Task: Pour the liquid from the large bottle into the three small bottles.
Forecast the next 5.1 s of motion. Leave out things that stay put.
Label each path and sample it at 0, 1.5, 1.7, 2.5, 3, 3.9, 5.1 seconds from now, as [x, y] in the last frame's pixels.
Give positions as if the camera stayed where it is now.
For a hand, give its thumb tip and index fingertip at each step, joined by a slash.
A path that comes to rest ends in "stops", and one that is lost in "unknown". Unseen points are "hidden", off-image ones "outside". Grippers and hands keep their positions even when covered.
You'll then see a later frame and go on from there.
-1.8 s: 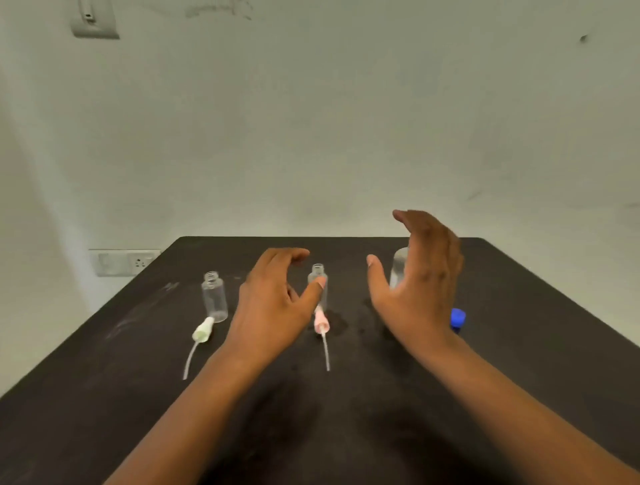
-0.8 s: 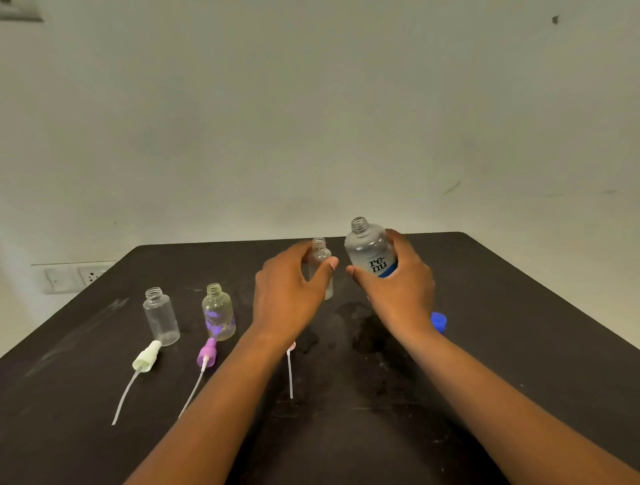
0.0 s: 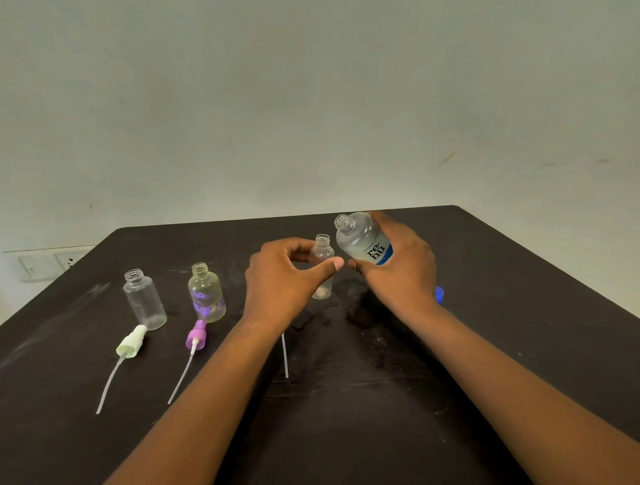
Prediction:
small clear bottle: [322, 267] [329, 283] stops
left hand: [342, 255]/[324, 250] [347, 272]/[332, 266] stops
right hand: [345, 259]/[365, 216] [368, 267]/[366, 217] [370, 267]/[367, 217] [378, 267]/[367, 216] [381, 266]/[367, 216] [388, 263]/[371, 212] [389, 260]/[372, 210]

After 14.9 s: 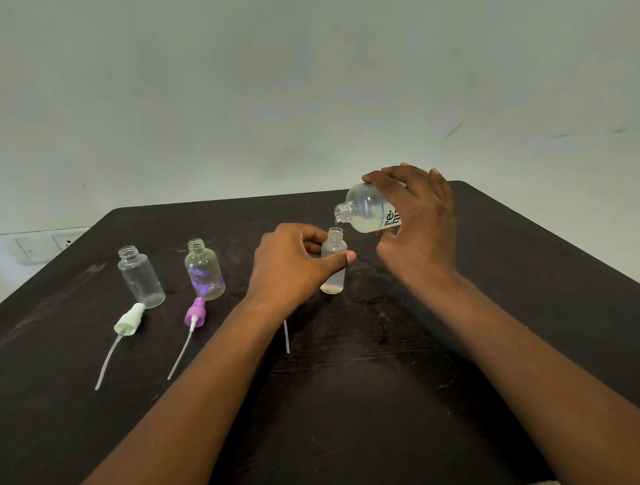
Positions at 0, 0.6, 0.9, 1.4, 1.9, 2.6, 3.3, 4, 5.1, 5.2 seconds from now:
large clear renu bottle: [381, 205] [380, 205] [380, 206] [380, 207] [376, 207] [377, 210] [374, 215] [370, 215] [375, 211] [376, 208]
small clear bottle: [334, 260] [333, 262] [333, 263] [334, 262] [327, 256] [320, 253] stops
small yellowish bottle with purple print: [204, 270] [204, 270] [204, 270] [204, 270] [204, 270] [204, 270] [204, 270] [204, 270] [309, 215] [313, 224]
left hand: [354, 250]/[337, 241] [352, 249]/[335, 240] [353, 250]/[335, 240] [354, 249]/[335, 241] [345, 244]/[328, 237] [338, 244]/[321, 235] [337, 220]/[301, 203] [224, 235]/[170, 213] [327, 208]/[300, 187] [330, 218]/[308, 197]
right hand: [395, 234]/[374, 178] [395, 233]/[374, 179] [395, 235]/[374, 179] [392, 234]/[372, 178] [362, 231]/[374, 173] [348, 209]/[384, 181] [344, 207]/[378, 187] stops

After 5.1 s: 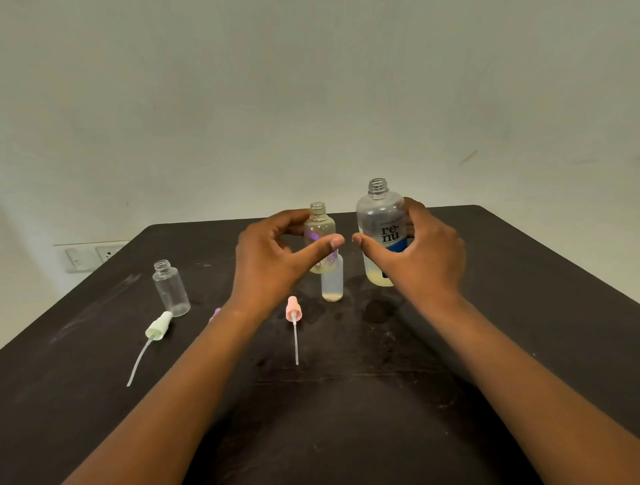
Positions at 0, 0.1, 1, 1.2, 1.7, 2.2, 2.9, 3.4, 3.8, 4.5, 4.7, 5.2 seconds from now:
small yellowish bottle with purple print: [320, 238] [324, 246] [337, 274] [338, 276] [339, 278] stops
left hand: [337, 232]/[314, 212] [339, 241]/[321, 221] [355, 268]/[339, 250] [357, 272]/[337, 249] [359, 273]/[337, 247] [360, 276]/[337, 249] stops
right hand: [353, 230]/[392, 200] [352, 229]/[392, 199] [369, 252]/[387, 202] [378, 255]/[387, 203] [389, 257]/[382, 205] [392, 254]/[382, 204] [398, 255]/[379, 205] [400, 253]/[378, 204] [403, 252]/[379, 203] stops

